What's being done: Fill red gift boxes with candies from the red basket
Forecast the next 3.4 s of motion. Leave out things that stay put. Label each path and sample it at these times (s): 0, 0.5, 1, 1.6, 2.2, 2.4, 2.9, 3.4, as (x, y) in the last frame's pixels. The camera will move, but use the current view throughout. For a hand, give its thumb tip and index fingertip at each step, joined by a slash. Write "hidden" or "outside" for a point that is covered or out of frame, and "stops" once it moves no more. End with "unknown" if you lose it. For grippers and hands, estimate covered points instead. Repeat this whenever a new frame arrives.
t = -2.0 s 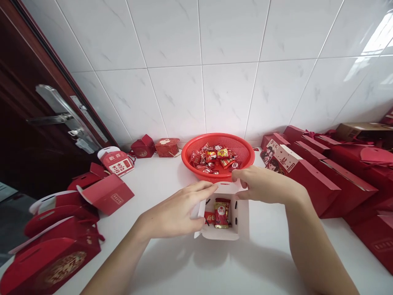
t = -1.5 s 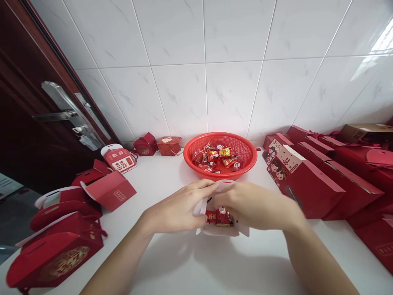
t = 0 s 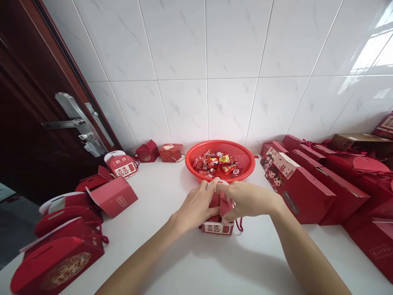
red gift box with cord handles: (219, 216) (212, 220) (213, 221) (215, 223) (217, 218) (220, 212) (224, 213) (231, 219)
left hand: (222, 208)/(219, 180) (216, 207)/(217, 198) (217, 221)/(220, 191) (216, 220)/(212, 209) (218, 213)/(217, 207) (219, 206)/(217, 200) (219, 190)/(222, 180) (233, 218)/(242, 191)
right hand: (224, 221)/(222, 203) (225, 223)/(221, 207) (226, 223)/(220, 212) (235, 201)/(233, 200) (236, 203)/(238, 200) (237, 194)/(238, 190) (228, 197)/(228, 196) (228, 193)/(224, 198)

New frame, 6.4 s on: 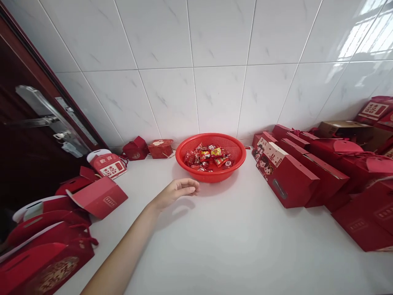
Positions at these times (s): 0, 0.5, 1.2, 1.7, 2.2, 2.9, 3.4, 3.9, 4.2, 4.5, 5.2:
red double-happiness gift box: (101, 197) (108, 199) (196, 201) (211, 202) (209, 203) (208, 209) (202, 205) stops
left hand: (197, 189)/(199, 188) (124, 168)/(122, 160) (188, 192)/(197, 198) (214, 209)/(210, 225) (196, 211)/(213, 190) (198, 205)/(201, 194) (201, 167)/(201, 165) (204, 178)/(204, 166) (205, 170)/(205, 167) (208, 155)/(209, 156) (204, 154)/(213, 148)

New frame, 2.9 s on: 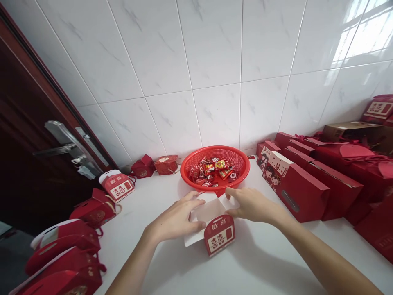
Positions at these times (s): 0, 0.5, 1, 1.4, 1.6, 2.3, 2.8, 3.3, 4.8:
red double-happiness gift box: (216, 227) (208, 222) stops
bunch of wrapped candies: hidden hidden hidden hidden hidden hidden hidden (224, 168) (230, 152)
left hand: (204, 224)/(208, 211) (206, 181)/(206, 179) (210, 193)/(209, 179) (210, 184)/(211, 180) (212, 169)/(213, 169) (208, 168)/(216, 161) (204, 161)/(208, 160) (211, 155)/(209, 154) unknown
right hand: (227, 213)/(228, 202) (221, 165)/(227, 170) (220, 168)/(228, 170) (221, 167)/(228, 170) (223, 163)/(225, 165) (227, 164)/(227, 161) (227, 165)/(225, 165) (224, 168)/(223, 170) (227, 152)/(231, 157)

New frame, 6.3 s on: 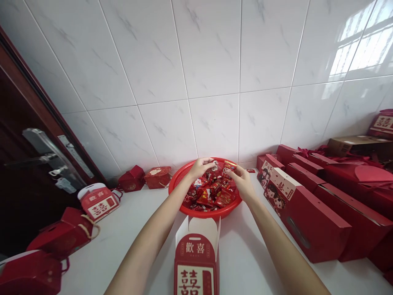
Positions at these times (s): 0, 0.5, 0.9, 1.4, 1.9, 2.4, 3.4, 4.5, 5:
red double-happiness gift box: (196, 261) (196, 261) (196, 261) (196, 261) (196, 261) (196, 261) (196, 261) (210, 263) (212, 268)
bunch of wrapped candies: (228, 170) (234, 167) (235, 168) (235, 169) (234, 169) (234, 169) (227, 170) (214, 230) (209, 231)
left hand: (221, 164)/(216, 166) (223, 181)/(224, 179) (215, 171)/(216, 170) (217, 184)/(217, 184) (213, 190)/(210, 189) (215, 186)/(212, 187) (204, 191)/(202, 200) (196, 266)/(206, 248) (201, 279)/(203, 249)
right hand: (225, 170)/(224, 167) (235, 166)/(234, 164) (234, 167)/(233, 164) (233, 168)/(233, 166) (232, 169)/(232, 166) (232, 169)/(231, 166) (222, 167)/(221, 167) (211, 241)/(212, 244) (204, 239)/(206, 250)

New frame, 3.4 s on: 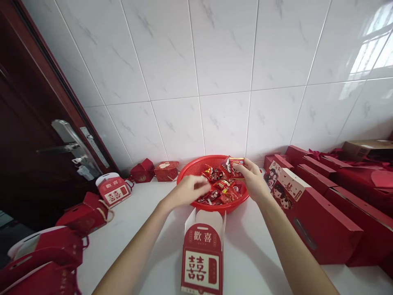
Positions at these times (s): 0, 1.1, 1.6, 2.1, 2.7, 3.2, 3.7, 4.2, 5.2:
red double-happiness gift box: (203, 254) (216, 251) (218, 256) stops
bunch of wrapped candies: (235, 166) (219, 224) (214, 225) (221, 252) stops
small red wrapped candy: hidden hidden hidden hidden hidden hidden hidden (225, 178) (219, 238)
left hand: (212, 185)/(209, 193) (203, 252)/(212, 238) (208, 263)/(210, 238) unknown
right hand: (231, 163)/(230, 164) (218, 231)/(219, 234) (212, 228)/(213, 238) (222, 224)/(221, 226) (241, 195)/(238, 197) (237, 186)/(236, 190) (227, 187)/(225, 188) (226, 178)/(226, 181) (229, 225)/(221, 234)

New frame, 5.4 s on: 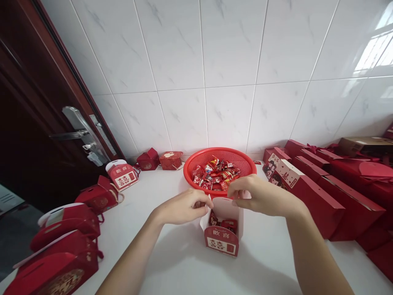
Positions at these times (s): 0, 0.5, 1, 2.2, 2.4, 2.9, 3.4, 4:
red double-happiness gift box: (222, 230) (226, 232) (229, 234) (229, 231) (229, 231) (228, 234) (227, 234) (342, 270)
left hand: (205, 210)/(214, 213) (221, 235)/(223, 225) (233, 237)/(229, 221) (223, 225)/(221, 218) (225, 225)/(223, 222) (222, 221)/(221, 223) (225, 217)/(223, 223) (230, 230)/(229, 223)
right hand: (237, 200)/(235, 208) (235, 215)/(233, 216) (233, 223)/(227, 216) (238, 215)/(240, 212) (233, 218)/(238, 213) (217, 239)/(222, 215) (219, 231)/(224, 215) (348, 271)/(374, 274)

